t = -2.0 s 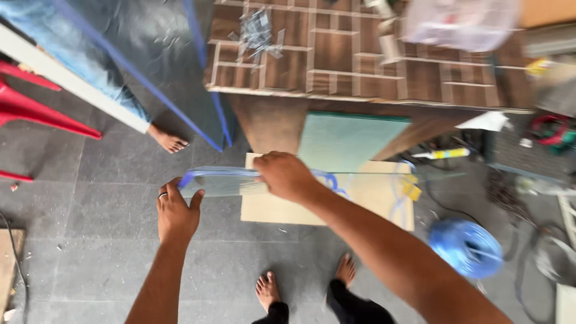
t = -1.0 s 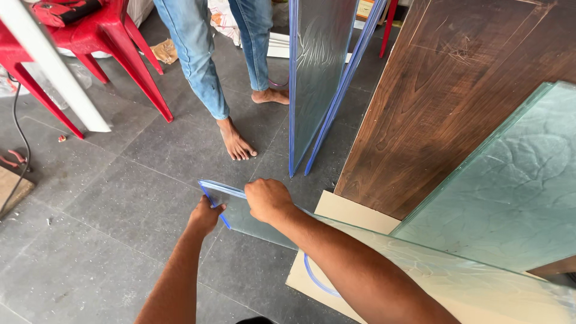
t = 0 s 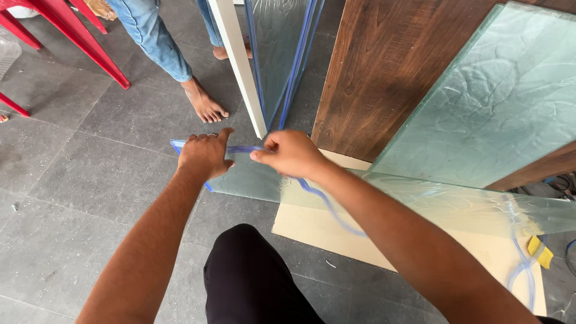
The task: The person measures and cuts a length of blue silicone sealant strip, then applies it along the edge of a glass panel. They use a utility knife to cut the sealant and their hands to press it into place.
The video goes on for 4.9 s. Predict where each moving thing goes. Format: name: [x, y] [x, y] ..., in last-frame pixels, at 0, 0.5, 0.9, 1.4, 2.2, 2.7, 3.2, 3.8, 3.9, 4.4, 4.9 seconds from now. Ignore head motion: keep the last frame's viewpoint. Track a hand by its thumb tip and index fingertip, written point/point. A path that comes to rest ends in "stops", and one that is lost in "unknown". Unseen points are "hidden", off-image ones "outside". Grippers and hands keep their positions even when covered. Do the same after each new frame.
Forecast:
long textured glass panel: [405, 205] [392, 201] [378, 197] [387, 202] [381, 196] [378, 194] [357, 190] [366, 185] [375, 186] [386, 182] [388, 186]
translucent blue sealant strip: [255, 149] [289, 154] [296, 156] [328, 171] [364, 158] [368, 166] [369, 175] [387, 163] [390, 166] [417, 144] [416, 163]
left hand: [232, 166]/[228, 130] [263, 169]/[259, 139] [263, 169]/[258, 145] [290, 171]/[284, 152] [307, 171]/[298, 150] [328, 177]/[316, 161] [336, 174]/[321, 158] [354, 169]/[348, 156] [357, 167]/[353, 153] [377, 168]/[370, 147] [386, 178]/[379, 154]
right hand: [255, 158]/[271, 159] [295, 156]/[297, 153] [305, 159]/[306, 162] [336, 182]/[336, 186] [393, 163]/[390, 159] [386, 170]/[384, 164] [391, 185]/[387, 184] [407, 167]/[407, 164] [413, 173]/[412, 173] [458, 142]/[455, 141] [452, 165]/[449, 161]

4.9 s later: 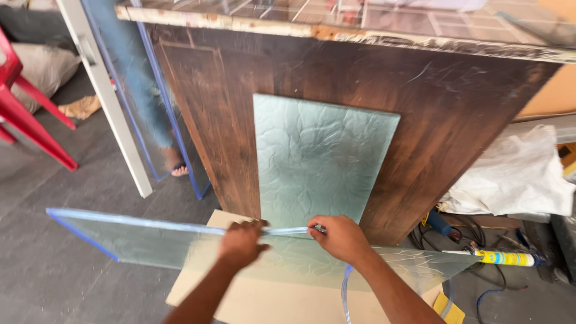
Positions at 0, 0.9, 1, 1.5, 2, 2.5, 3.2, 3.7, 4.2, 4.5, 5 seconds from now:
long textured glass panel: [275, 257] [230, 258] [229, 258] [227, 255] [235, 255] [235, 255] [236, 252] [241, 254] [229, 256] [216, 257] [217, 256]
translucent blue sealant strip: [290, 231] [310, 236] [310, 239] [311, 238] [321, 240] [332, 243] [357, 237] [362, 238] [338, 240] [334, 241] [344, 239]
left hand: [270, 248]/[266, 225] [288, 252]/[287, 227] [286, 249]/[288, 223] [284, 244]/[287, 225] [312, 253]/[300, 239] [326, 253]/[324, 229] [328, 251]/[331, 222] [341, 252]/[335, 234] [310, 251]/[308, 240] [322, 255]/[316, 236] [323, 254]/[312, 241]
right hand: [309, 232]/[310, 228] [338, 236]/[343, 234] [341, 240]/[346, 237] [340, 243]/[344, 235] [338, 241]/[339, 234] [337, 251]/[342, 241] [392, 250]/[394, 243] [391, 254]/[393, 244] [364, 250]/[364, 244] [352, 250]/[352, 245] [404, 240]/[405, 234]

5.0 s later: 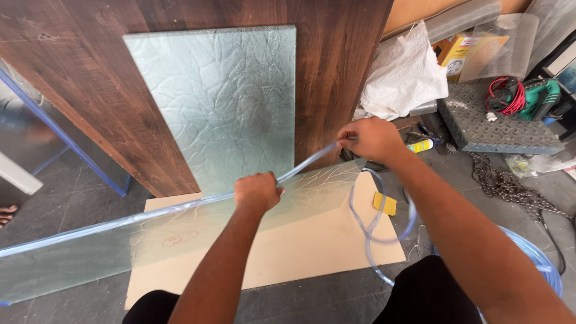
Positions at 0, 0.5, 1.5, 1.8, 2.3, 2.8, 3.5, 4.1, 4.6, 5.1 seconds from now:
long textured glass panel: [184, 236] [197, 240] [202, 236] [203, 240] [205, 238] [218, 230] [216, 231] [217, 230] [233, 229] [345, 190]
translucent blue sealant strip: [295, 170] [324, 169] [332, 165] [342, 165] [349, 161] [359, 159] [356, 158] [355, 162] [351, 165] [348, 167]
left hand: [282, 191]/[269, 185] [308, 188]/[304, 165] [320, 188]/[310, 170] [326, 186]/[326, 161] [330, 183]/[325, 163] [338, 182]/[343, 153] [333, 184]/[345, 154] [333, 182]/[345, 155] [336, 185]/[341, 159] [333, 181]/[328, 165]
right hand: [342, 149]/[342, 144] [359, 161]/[365, 157] [377, 145]/[376, 139] [379, 147]/[377, 141] [380, 155]/[375, 149] [384, 153]/[379, 146] [380, 153]/[373, 148] [378, 161]/[368, 153] [363, 192]/[362, 156] [379, 106]/[381, 78]

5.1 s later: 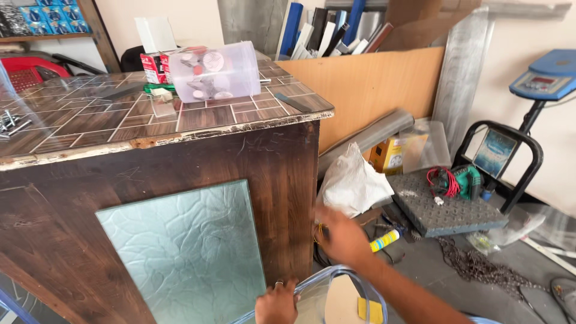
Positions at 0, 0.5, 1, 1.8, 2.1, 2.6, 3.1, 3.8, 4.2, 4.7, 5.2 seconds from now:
long textured glass panel: [311, 306] outside outside outside outside outside outside outside outside stops
thin dark knife blade: [292, 103] [322, 113] [325, 284] [320, 281] [320, 282] [317, 281] [321, 282] [326, 266] [322, 263] [322, 280] [320, 278]
left hand: [298, 298]/[292, 281] [304, 294]/[295, 279] [312, 282]/[309, 276] stops
right hand: [315, 232]/[311, 211] [338, 122]/[337, 113] [331, 297]/[333, 292] [330, 302]/[330, 293] [330, 305]/[329, 294] [326, 301]/[326, 291] [329, 305]/[330, 294] [334, 278]/[334, 265] [331, 273]/[333, 269] [328, 296]/[332, 292] [325, 292]/[330, 292]

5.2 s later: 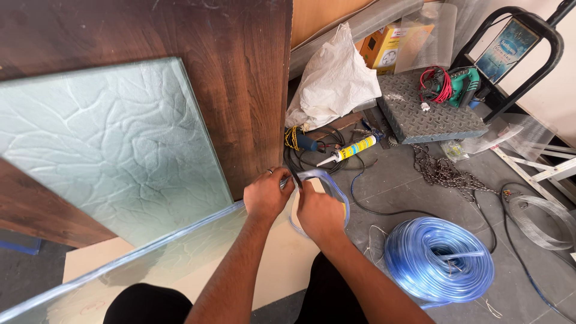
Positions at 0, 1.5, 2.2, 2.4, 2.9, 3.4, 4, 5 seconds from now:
thin dark knife blade: [296, 178] [301, 186] [300, 184] [295, 172] [296, 159] [297, 181] [294, 178] [301, 168]
right hand: [301, 193]/[306, 192] [306, 199]/[310, 197] [306, 197]/[311, 196] [302, 184]/[305, 181] [305, 171]/[304, 164] [301, 196]/[306, 195] [298, 192]/[302, 191] [303, 174]/[299, 167]

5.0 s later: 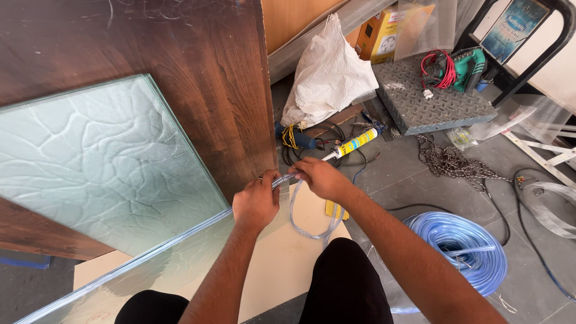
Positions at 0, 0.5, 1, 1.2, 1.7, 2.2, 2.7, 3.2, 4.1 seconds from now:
long textured glass panel: [157, 281] [160, 278] [161, 279] [159, 272] [154, 273] [143, 283] [124, 296] [111, 289] [107, 276]
translucent blue sealant strip: [283, 180] [283, 179] [283, 183] [283, 178] [282, 176] [265, 186] [245, 197] [206, 206] [174, 217]
thin dark knife blade: [295, 170] [301, 168] [304, 187] [302, 181] [299, 177] [298, 173] [298, 173] [291, 167] [294, 172]
left hand: [278, 190]/[274, 179] [278, 192]/[276, 177] [278, 194]/[273, 174] [271, 187]/[267, 168] [274, 188]/[270, 163] [248, 209]/[242, 182] [220, 248]/[200, 209] [194, 257]/[170, 214] [27, 307]/[16, 298]
right hand: [298, 176]/[294, 168] [318, 173]/[304, 164] [303, 186]/[299, 175] [296, 181]/[294, 171] [290, 182]/[289, 170] [280, 173]/[287, 175] [281, 174]/[285, 172] [276, 166]/[280, 169] [277, 179]/[289, 177]

